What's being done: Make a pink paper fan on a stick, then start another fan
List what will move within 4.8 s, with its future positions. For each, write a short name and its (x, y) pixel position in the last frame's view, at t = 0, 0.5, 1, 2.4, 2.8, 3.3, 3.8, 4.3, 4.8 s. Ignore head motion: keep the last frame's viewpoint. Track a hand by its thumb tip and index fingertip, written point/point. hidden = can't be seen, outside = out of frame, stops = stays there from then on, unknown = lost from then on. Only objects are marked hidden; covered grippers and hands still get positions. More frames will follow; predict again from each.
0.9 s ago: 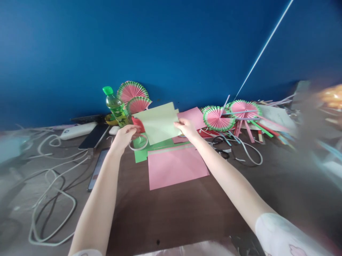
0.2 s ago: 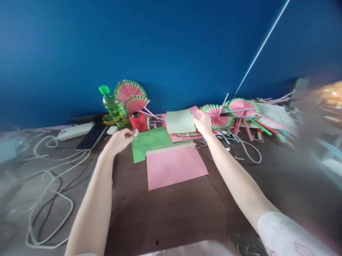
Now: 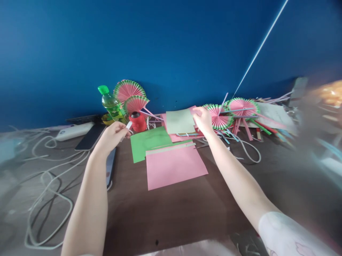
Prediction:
white tape roll: (127, 128) (115, 122) (153, 129) (159, 134) (158, 133) (157, 133) (156, 133) (152, 131) (140, 136)
left hand: (130, 131)/(128, 131) (124, 129)/(125, 125) (154, 132)/(154, 131) (155, 137)/(160, 138) (153, 138)/(160, 136) (153, 135)/(158, 132) (152, 132)/(156, 127) (148, 130)/(153, 126) (144, 140)/(151, 137)
right hand: (195, 115)/(192, 110) (197, 108)/(191, 107) (175, 121)/(170, 121) (167, 125)/(171, 126) (165, 125)/(170, 127) (164, 128)/(171, 129) (169, 124)/(175, 127) (160, 128)/(168, 130) (176, 116)/(179, 120)

